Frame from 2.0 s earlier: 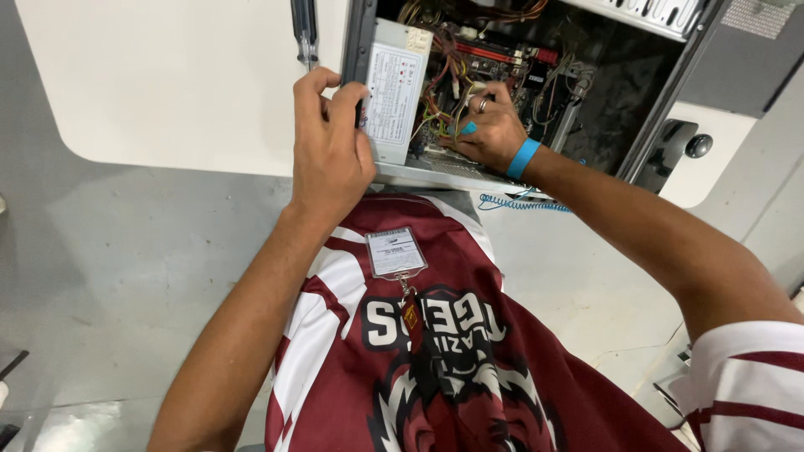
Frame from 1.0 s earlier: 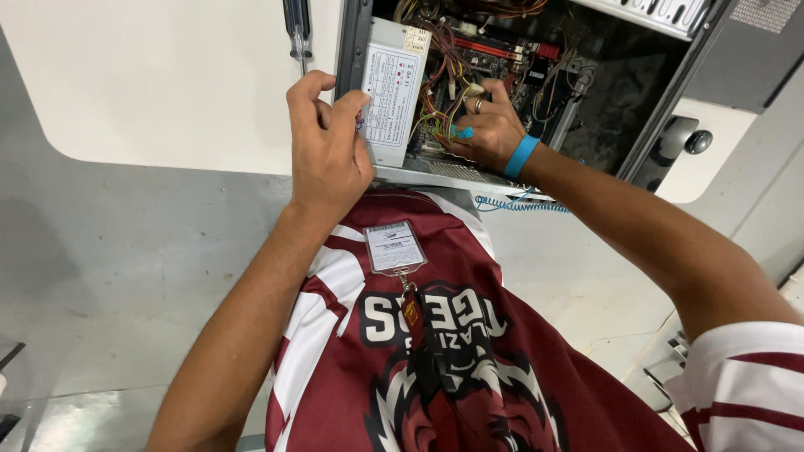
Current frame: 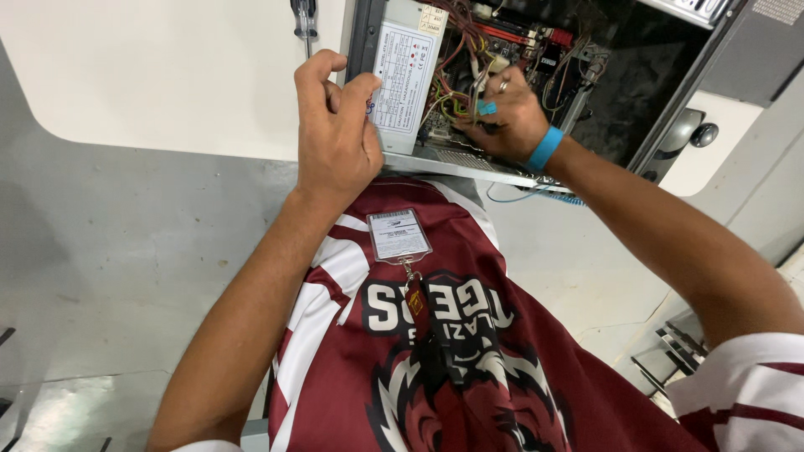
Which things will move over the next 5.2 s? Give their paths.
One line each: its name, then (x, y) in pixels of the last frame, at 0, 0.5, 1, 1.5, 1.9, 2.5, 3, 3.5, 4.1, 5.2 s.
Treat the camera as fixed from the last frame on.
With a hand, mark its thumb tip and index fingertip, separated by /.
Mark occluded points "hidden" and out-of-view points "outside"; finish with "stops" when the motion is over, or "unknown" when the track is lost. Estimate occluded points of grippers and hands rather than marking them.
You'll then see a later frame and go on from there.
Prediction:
yellow and black power cable with white plug: (452, 110) (452, 109) (453, 114) (454, 115) (453, 113) (464, 78) (475, 40) (448, 64) (435, 67) (425, 70)
multicolored wire bundle with blue connector: (485, 108) (485, 108) (485, 108) (485, 108) (485, 108) (528, 72) (517, 125) stops
left hand: (347, 109)/(372, 85) (348, 116)/(373, 83) (348, 115)/(374, 82) (349, 115)/(374, 83) (348, 112)/(374, 83) (482, 133)/(483, 135) (478, 104)/(483, 93) (444, 117)/(438, 127) (435, 125)/(436, 132) (439, 126)/(429, 134)
right hand: (454, 120)/(459, 117) (456, 123)/(460, 117) (462, 130)/(463, 117) (462, 126)/(475, 124) (462, 126)/(483, 127) (493, 134)/(490, 117) (535, 129)/(543, 90) (592, 154)/(622, 138) (593, 143)/(595, 144) (599, 145)/(601, 147)

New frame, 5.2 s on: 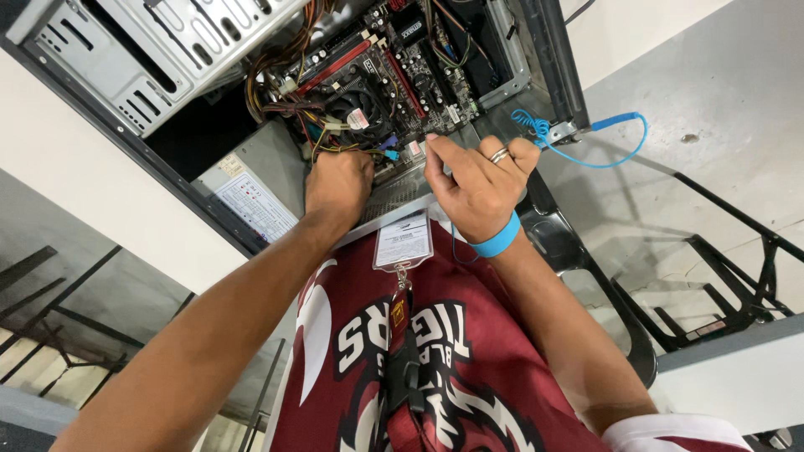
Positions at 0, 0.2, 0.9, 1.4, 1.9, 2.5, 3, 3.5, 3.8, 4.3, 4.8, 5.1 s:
multicolored wire bundle with blue connector: (391, 154) (391, 154) (391, 154) (368, 173) (362, 138) (373, 148) (332, 120) (308, 95) (320, 94) stops
left hand: (368, 167)/(370, 177) (367, 168)/(370, 178) (358, 183)/(364, 194) (345, 174)/(350, 187) (354, 172)/(354, 169) (353, 179)/(361, 181) (356, 191)/(354, 201) (360, 178)/(366, 187) (363, 176)/(361, 187) (363, 173)/(361, 184) (361, 176)/(361, 186) (362, 180)/(360, 187)
right hand: (433, 136)/(431, 139) (431, 136)/(431, 138) (412, 165)/(413, 160) (383, 181)/(389, 169) (377, 145)/(377, 142) (383, 162)/(388, 147) (348, 139)/(362, 140) (315, 117)/(331, 116) (325, 120)/(343, 112) (325, 118)/(343, 113) (325, 117)/(338, 111) (325, 118)/(336, 114)

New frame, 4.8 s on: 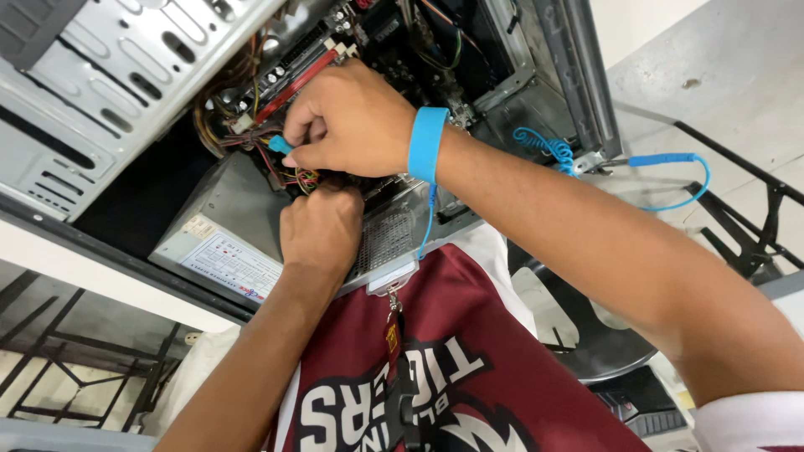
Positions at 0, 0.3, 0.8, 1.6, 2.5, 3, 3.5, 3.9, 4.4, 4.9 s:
yellow and black power cable with white plug: (304, 181) (304, 182) (303, 184) (305, 189) hidden hidden hidden (305, 195) (266, 209) (297, 211)
multicolored wire bundle with blue connector: (279, 144) (279, 146) (281, 148) (283, 150) (283, 150) (283, 151) (283, 151) (303, 150) (301, 170) (301, 170)
left hand: (345, 205)/(346, 214) (347, 207)/(346, 213) (345, 207)/(343, 215) (348, 203)/(341, 212) (345, 208)/(343, 218) (345, 211)/(342, 222) (348, 215)/(346, 229) (342, 240)/(355, 229) (314, 240)/(320, 222) (338, 276)/(330, 237)
right hand: (291, 161)/(307, 152) (293, 162)/(305, 156) (298, 160)/(308, 155) (303, 155)/(310, 158) (303, 155)/(320, 153) (298, 162)/(302, 155) (296, 162)/(300, 155) (315, 166)/(310, 148) (355, 235)/(347, 216) (363, 227)/(354, 222)

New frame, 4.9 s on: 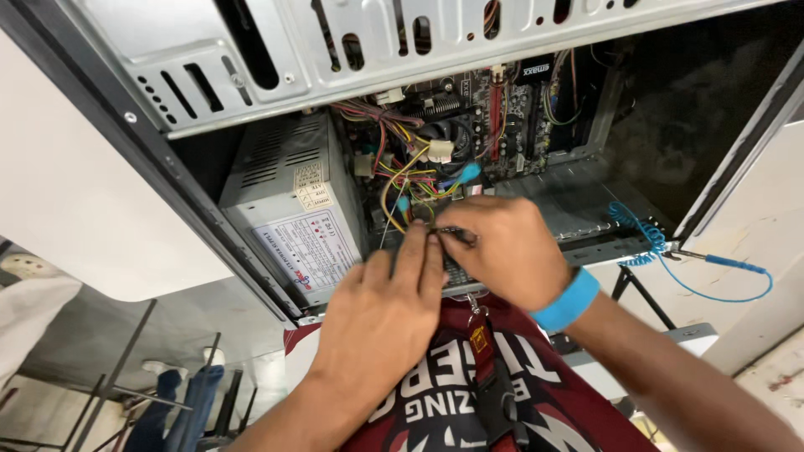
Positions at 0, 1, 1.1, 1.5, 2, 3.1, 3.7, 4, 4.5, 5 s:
yellow and black power cable with white plug: (387, 201) (408, 143) (409, 142) (412, 141) (416, 142) (483, 180) (471, 191) (429, 216) (416, 218) (350, 243)
multicolored wire bundle with blue connector: (469, 173) (460, 197) (462, 201) (465, 192) (464, 190) (459, 184) stops
left hand: (432, 283)/(430, 241) (379, 311)/(377, 286) (381, 310)/(378, 285) (382, 306)/(383, 282) (385, 306)/(385, 284) (378, 304)/(381, 286) (410, 224)/(410, 220) (375, 228)/(380, 240) (431, 291)/(430, 284) (384, 297)/(382, 307)
right hand: (445, 237)/(438, 230) (416, 195)/(423, 202) (415, 198)/(420, 201) (418, 197)/(417, 202) (423, 200)/(428, 206) (473, 237)/(459, 226) (485, 241)/(482, 242) (435, 267)/(455, 269) (439, 274)/(453, 280) (481, 236)/(472, 221)

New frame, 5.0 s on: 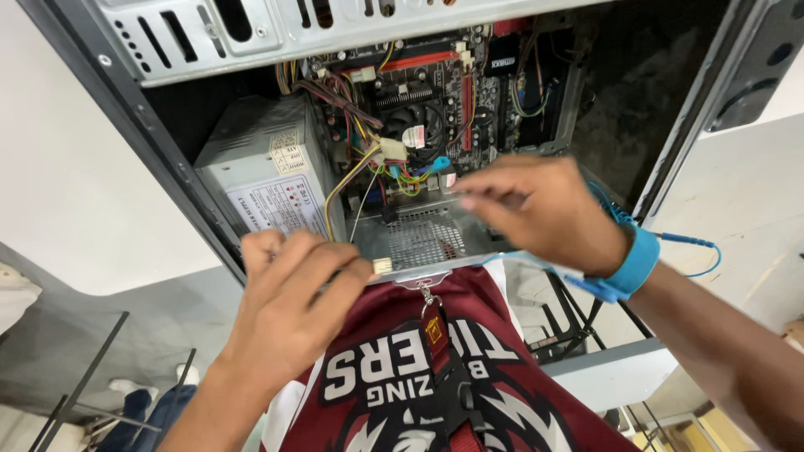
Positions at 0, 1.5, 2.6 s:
yellow and black power cable with white plug: (332, 205) (292, 191) (284, 208)
left hand: (364, 258)/(362, 269) (267, 270)/(282, 236) (268, 259)/(274, 241)
right hand: (460, 210)/(452, 197) (486, 183)/(487, 166) (483, 36)/(492, 32)

